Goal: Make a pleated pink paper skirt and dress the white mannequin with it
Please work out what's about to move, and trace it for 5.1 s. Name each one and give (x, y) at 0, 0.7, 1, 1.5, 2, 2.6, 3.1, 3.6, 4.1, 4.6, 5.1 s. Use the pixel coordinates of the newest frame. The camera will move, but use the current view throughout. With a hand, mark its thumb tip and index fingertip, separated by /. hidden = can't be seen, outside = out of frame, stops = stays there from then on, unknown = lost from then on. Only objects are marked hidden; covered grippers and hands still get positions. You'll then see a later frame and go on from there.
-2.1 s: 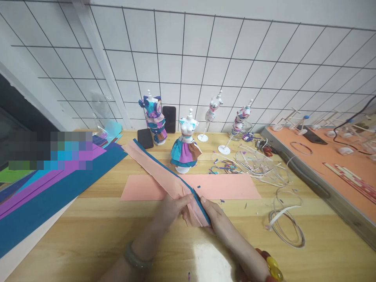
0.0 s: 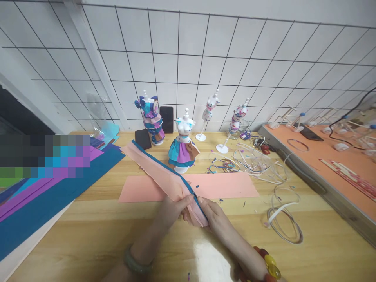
pink paper strip with teal edge: (172, 184) (172, 184) (174, 186) (175, 187) (175, 187) (178, 188) (176, 191) (175, 188) (176, 192) stops
left hand: (193, 194)/(189, 185) (191, 192)/(187, 195) (193, 195)/(190, 194) (194, 196)/(191, 190) (194, 196)/(191, 190) (180, 182)/(184, 189) (174, 189)/(175, 184) (185, 191)/(187, 182) (191, 195)/(191, 185) stops

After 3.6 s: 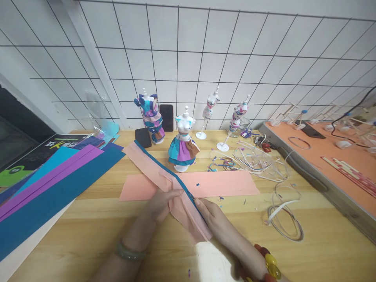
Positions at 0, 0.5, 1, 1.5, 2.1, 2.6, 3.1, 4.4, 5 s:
pink paper strip with teal edge: (175, 186) (177, 190) (178, 191) (178, 191) (178, 190) (178, 190) (178, 191) (180, 193) (180, 194)
left hand: (185, 189)/(187, 180) (191, 193)/(192, 183) (193, 195)/(192, 181) (193, 195)/(192, 180) (193, 195)/(193, 181) (193, 195)/(192, 180) (193, 193)/(193, 180) (193, 190)/(189, 176) (194, 190)/(190, 176)
right hand: (195, 198)/(190, 211) (197, 197)/(185, 206) (197, 195)/(186, 203) (197, 195)/(185, 202) (196, 195)/(186, 203) (197, 195)/(186, 203) (196, 196)/(187, 205) (198, 195)/(186, 200) (198, 195)/(186, 200)

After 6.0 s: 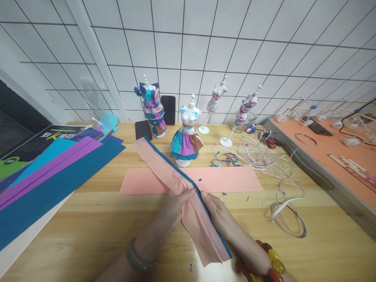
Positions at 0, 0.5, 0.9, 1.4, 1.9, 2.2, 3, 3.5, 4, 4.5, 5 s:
pink paper strip with teal edge: (184, 190) (185, 190) (185, 195) (183, 198) (187, 201) (186, 202) (187, 201) (187, 201) (183, 201) stops
left hand: (199, 187)/(195, 176) (199, 188)/(194, 177) (194, 183)/(193, 178) (190, 182)/(191, 179) (198, 189)/(197, 181) (199, 190)/(198, 182) (197, 187)/(196, 185) (197, 187)/(197, 182) (190, 180)/(193, 184) (188, 179)/(188, 179) (183, 175)/(187, 173)
right hand: (202, 190)/(189, 197) (201, 190)/(189, 197) (201, 190)/(191, 201) (199, 193)/(188, 202) (201, 190)/(190, 203) (202, 191)/(190, 201) (200, 192)/(188, 199) (200, 191)/(188, 201) (198, 194)/(202, 211) (198, 194)/(198, 211) (191, 210)/(195, 214)

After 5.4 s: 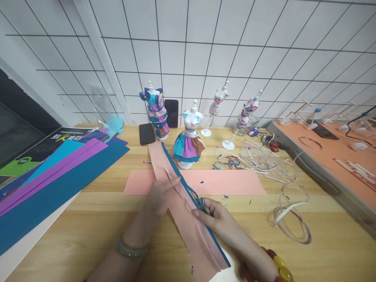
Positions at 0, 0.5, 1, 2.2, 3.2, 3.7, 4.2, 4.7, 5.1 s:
pink paper strip with teal edge: (179, 201) (183, 202) (187, 204) (172, 193) (185, 199) (184, 198) (185, 199) (190, 205) (191, 207)
yellow-handled thread snips: (203, 205) (203, 203) (206, 203) (225, 188) (207, 213) (206, 213) (207, 210) (209, 215) hidden
thin teal paper offcut: (199, 199) hidden hidden (195, 190) hidden hidden hidden hidden hidden
left hand: (183, 177)/(185, 173) (189, 184)/(188, 177) (196, 189)/(195, 180) (167, 168)/(166, 158) (193, 184)/(192, 182) (190, 183)/(192, 181) (193, 184)/(192, 177) (196, 189)/(195, 182) (199, 190)/(196, 182)
right hand: (193, 211)/(197, 216) (200, 199)/(194, 211) (204, 194)/(191, 199) (226, 174)/(222, 189) (202, 197)/(204, 218) (202, 198)/(204, 220) (204, 197)/(192, 203) stops

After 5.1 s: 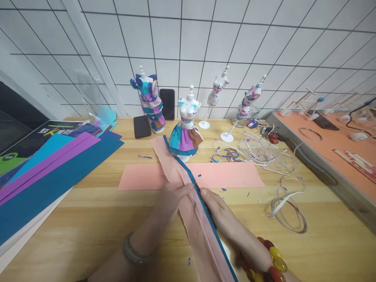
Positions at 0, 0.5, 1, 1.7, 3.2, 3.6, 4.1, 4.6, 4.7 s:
right hand: (201, 189)/(189, 196) (201, 189)/(188, 195) (201, 189)/(191, 200) (200, 188)/(192, 200) (200, 188)/(192, 201) (201, 188)/(194, 202) (200, 188)/(190, 197) stops

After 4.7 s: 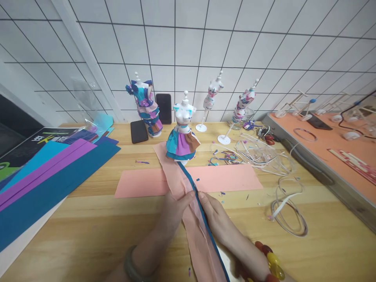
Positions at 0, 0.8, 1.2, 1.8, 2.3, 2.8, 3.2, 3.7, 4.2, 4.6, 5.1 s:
yellow-handled thread snips: hidden hidden (201, 211) (198, 211) hidden hidden hidden hidden hidden hidden (193, 202)
left hand: (196, 192)/(193, 180) (197, 192)/(194, 182) (186, 179)/(187, 172) (187, 182)/(186, 175) (193, 189)/(193, 180) (195, 191)/(193, 180) (195, 191)/(193, 181) (196, 191)/(194, 179) (196, 191)/(194, 180) (196, 192)/(195, 182) (177, 174)/(190, 171)
right hand: (199, 193)/(188, 200) (199, 192)/(190, 203) (197, 195)/(195, 211) (197, 197)/(193, 214) (199, 193)/(193, 209) (200, 192)/(193, 205) (199, 192)/(192, 204) (200, 191)/(193, 205) (199, 191)/(194, 206) (199, 192)/(196, 206) (192, 201)/(197, 218)

